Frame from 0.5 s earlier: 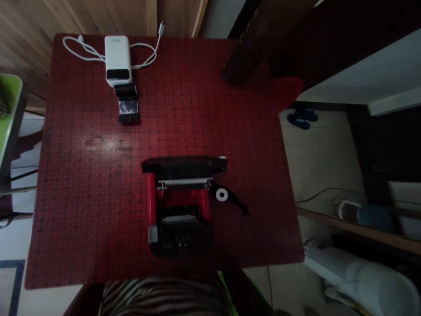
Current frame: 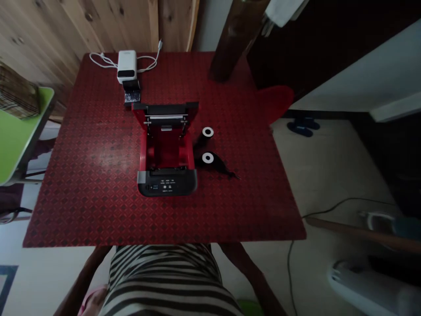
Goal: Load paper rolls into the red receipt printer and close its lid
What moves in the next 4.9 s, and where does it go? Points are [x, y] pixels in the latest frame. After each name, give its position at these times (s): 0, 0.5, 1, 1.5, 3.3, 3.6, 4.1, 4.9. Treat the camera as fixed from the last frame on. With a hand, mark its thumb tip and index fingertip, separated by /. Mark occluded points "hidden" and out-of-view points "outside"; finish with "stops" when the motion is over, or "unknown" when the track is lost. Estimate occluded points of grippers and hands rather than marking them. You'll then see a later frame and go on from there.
red and black receipt printer: [168, 156] [168, 156] [168, 156] [168, 156] [168, 156] [161, 149] [168, 159] [168, 159]
black paper roll with white end: [207, 135] [207, 135] [223, 128] [167, 159] [164, 154] [167, 155] stops

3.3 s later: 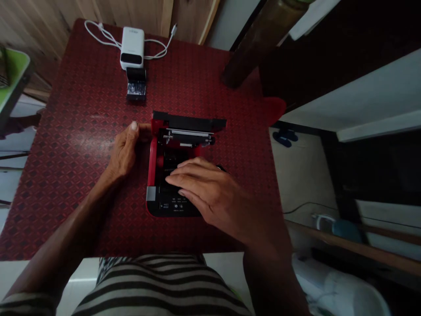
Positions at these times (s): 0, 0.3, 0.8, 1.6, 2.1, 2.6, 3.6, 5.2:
black paper roll with white end: [172, 165] [175, 166] [175, 166] [175, 166] [175, 166] [175, 166] [173, 165] [218, 147]
left hand: [131, 116]/[156, 135] [139, 97]/[166, 115] [159, 175]/[153, 145] [152, 187]/[150, 158] [155, 183]/[151, 156] [157, 185]/[152, 157] [143, 123]/[165, 131] [157, 133]/[156, 147]
right hand: [183, 183]/[162, 188] [190, 182]/[174, 186] [188, 200]/[174, 195] [205, 216]/[214, 198] [189, 211]/[203, 186] [189, 210]/[202, 186] [176, 163]/[167, 162] [211, 152]/[215, 142]

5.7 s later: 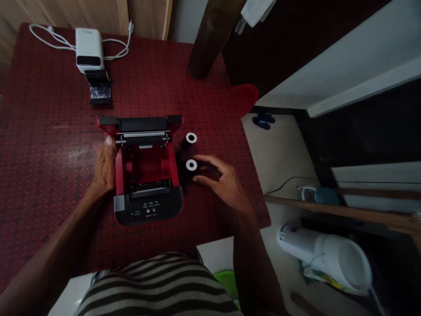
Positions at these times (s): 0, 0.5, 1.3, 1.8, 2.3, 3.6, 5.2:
black paper roll with white end: [191, 167] [216, 195] [146, 169] [144, 172] [141, 177] hidden [143, 168]
right hand: [192, 175]/[191, 161] [196, 196]/[188, 179] [146, 168]/[142, 174] [151, 183]/[146, 195] [153, 192]/[144, 200] [180, 210]/[182, 188] [150, 168]/[137, 164]

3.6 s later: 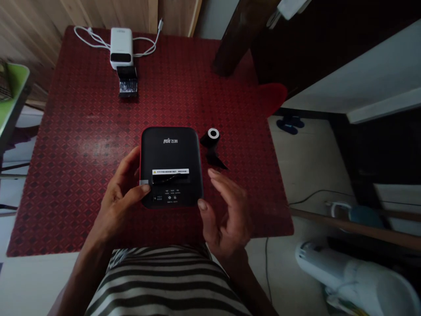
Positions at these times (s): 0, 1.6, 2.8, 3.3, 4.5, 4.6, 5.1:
black paper roll with white end: [212, 137] [212, 137] [212, 137] [212, 137] [167, 161] stops
black paper roll with white end: hidden [166, 157] [216, 174] [209, 177] hidden hidden hidden
left hand: [150, 181]/[143, 148] [135, 128]/[148, 122] [154, 134]/[165, 132] [154, 133]/[163, 131] [153, 136]/[162, 132] stops
right hand: [202, 200]/[208, 177] [172, 158]/[160, 154] [218, 179]/[212, 167] [216, 190]/[210, 170] [180, 159]/[167, 159] [175, 160]/[166, 163] [174, 158]/[161, 160]

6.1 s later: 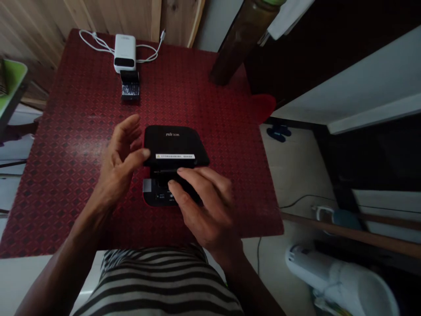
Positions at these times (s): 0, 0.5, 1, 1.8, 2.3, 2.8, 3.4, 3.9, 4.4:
black paper roll with white end: [170, 159] [170, 159] [170, 159] [170, 159] [170, 159] [168, 156] [166, 157] [246, 131] [206, 147]
left hand: [152, 149]/[144, 123] [156, 166]/[151, 138] [147, 178]/[144, 150] [152, 176]/[148, 149] [150, 176]/[148, 150] [137, 131]/[143, 129] [144, 127]/[151, 140] [147, 125]/[144, 143] [148, 126]/[151, 139]
right hand: [180, 186]/[169, 183] [175, 189]/[166, 184] [200, 196]/[200, 175] [187, 203]/[207, 178] [189, 203]/[204, 180] [170, 157]/[161, 156] [169, 158]/[164, 160] [233, 139]/[245, 129] [203, 156]/[203, 141]

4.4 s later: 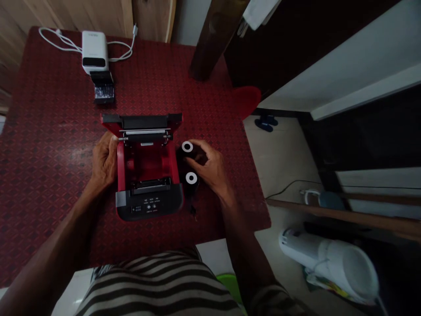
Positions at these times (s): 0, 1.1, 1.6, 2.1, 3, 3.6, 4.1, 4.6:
black paper roll with white end: [191, 180] [146, 169] [146, 165] [143, 168] hidden hidden hidden hidden
right hand: [185, 158]/[185, 142] [151, 169]/[143, 171] [151, 167]/[139, 170] [148, 179]/[138, 186] [147, 198]/[147, 200] [154, 209]/[158, 186] [157, 212]/[179, 178] [157, 210]/[178, 177]

